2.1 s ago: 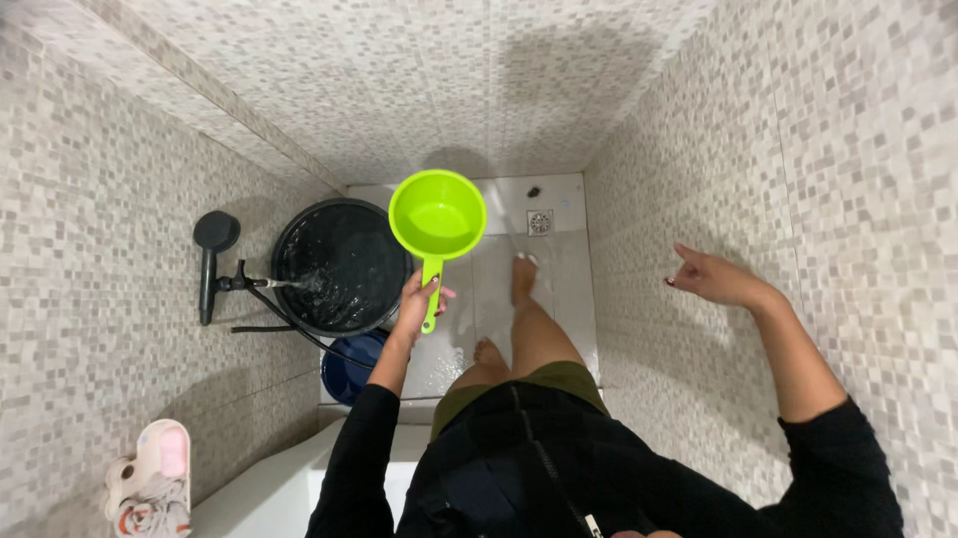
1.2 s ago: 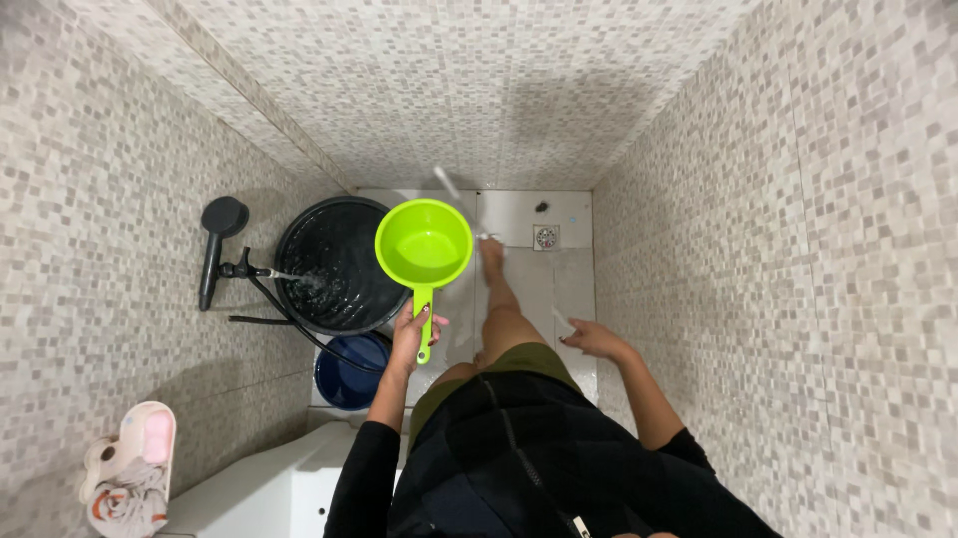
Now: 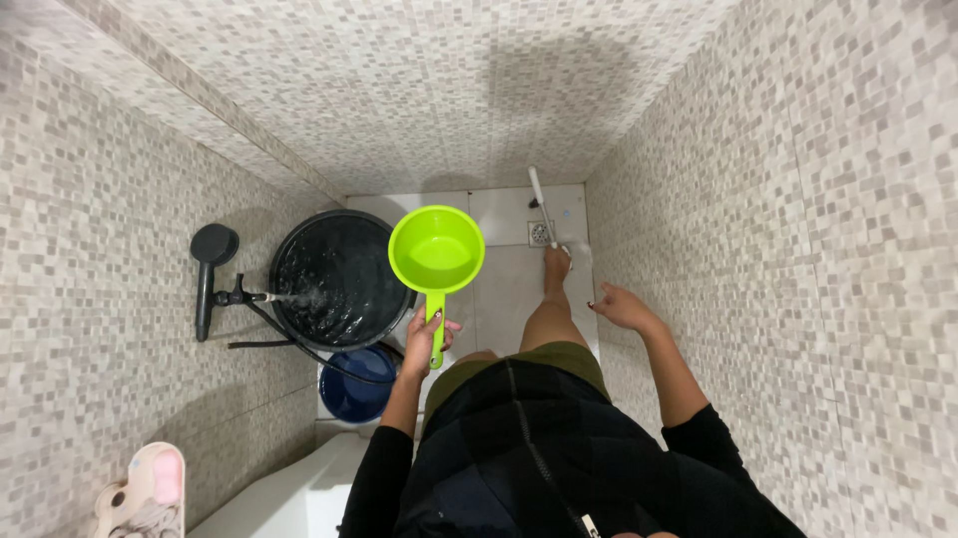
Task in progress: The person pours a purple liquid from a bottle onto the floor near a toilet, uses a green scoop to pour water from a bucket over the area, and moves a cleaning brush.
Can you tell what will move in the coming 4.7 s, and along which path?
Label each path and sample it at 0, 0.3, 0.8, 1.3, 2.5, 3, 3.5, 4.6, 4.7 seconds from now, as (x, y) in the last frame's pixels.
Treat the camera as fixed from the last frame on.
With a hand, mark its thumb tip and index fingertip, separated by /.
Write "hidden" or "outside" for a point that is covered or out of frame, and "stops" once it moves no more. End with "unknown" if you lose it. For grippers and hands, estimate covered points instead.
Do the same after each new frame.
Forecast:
green plastic water scoop: (437, 265) (443, 271) (432, 275) (417, 267) (378, 298) (367, 303) (353, 320) (340, 329) (344, 325)
left hand: (438, 315)/(443, 307) (441, 318)/(445, 310) (435, 326)/(439, 317) (423, 320)/(427, 309) (391, 349)/(394, 336) (380, 356)/(384, 345) (368, 371)/(371, 357) (357, 378)/(360, 365) (359, 375)/(363, 364)
right hand: (588, 305)/(602, 278) (590, 326)/(599, 300) (580, 332)/(595, 306) (588, 322)/(604, 295) (557, 322)/(570, 291) (560, 336)/(576, 308) (567, 322)/(580, 294) (561, 327)/(572, 299) (570, 341)/(583, 314)

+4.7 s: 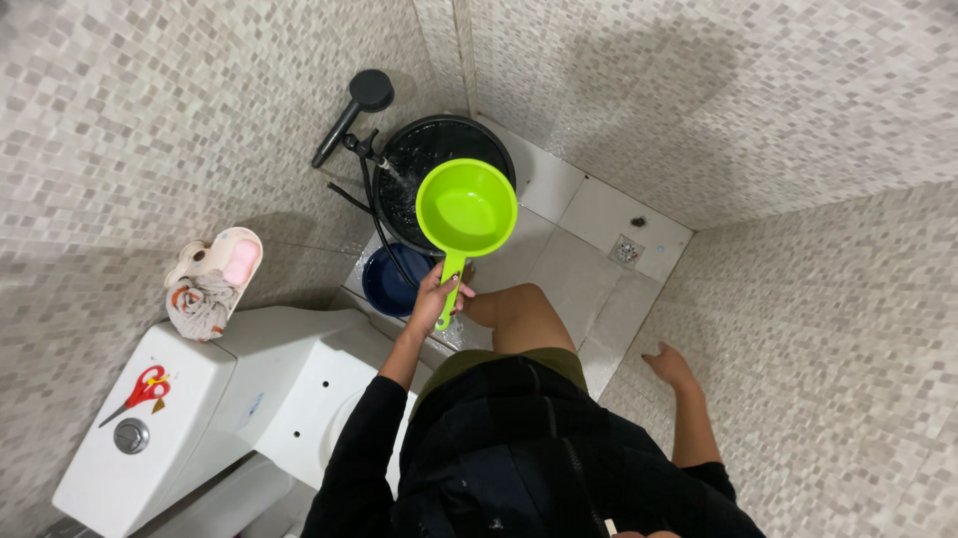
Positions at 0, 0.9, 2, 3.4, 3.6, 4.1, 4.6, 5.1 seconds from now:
green plastic water scoop: (465, 223) (474, 227) (499, 209) (488, 216) (496, 208) (483, 198) (486, 232) (489, 219)
left hand: (455, 274)/(462, 266) (466, 277)/(471, 272) (489, 262)/(496, 250) (479, 265)/(485, 257) (486, 261)/(493, 250) (477, 254)/(482, 243) (479, 282)/(486, 273) (482, 270)/(488, 260)
right hand: (639, 351)/(661, 335) (652, 368)/(672, 359) (674, 355)/(695, 349) (653, 291)/(671, 277) (656, 319)/(677, 306) (660, 325)/(680, 315) (657, 297)/(677, 288) (664, 317)/(685, 310)

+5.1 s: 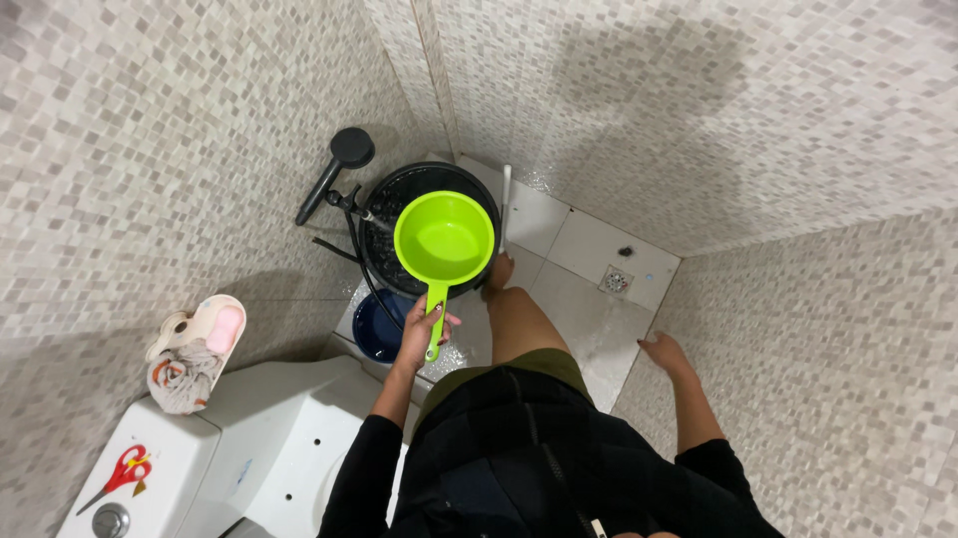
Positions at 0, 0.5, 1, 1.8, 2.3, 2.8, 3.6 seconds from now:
green plastic water scoop: (443, 253) (442, 252) (439, 282) (435, 277) (454, 281) (452, 311) (496, 278)
left hand: (439, 304)/(445, 293) (437, 305)/(444, 292) (436, 336)/(444, 325) (430, 327)/(437, 318) (446, 330)/(452, 322) (444, 358)/(450, 347) (479, 329)/(486, 318)
right hand: (632, 337)/(653, 328) (639, 346)/(662, 335) (633, 352)/(657, 340) (633, 391)/(656, 383) (635, 422)/(657, 417) (630, 393)/(651, 383) (636, 423)/(657, 417)

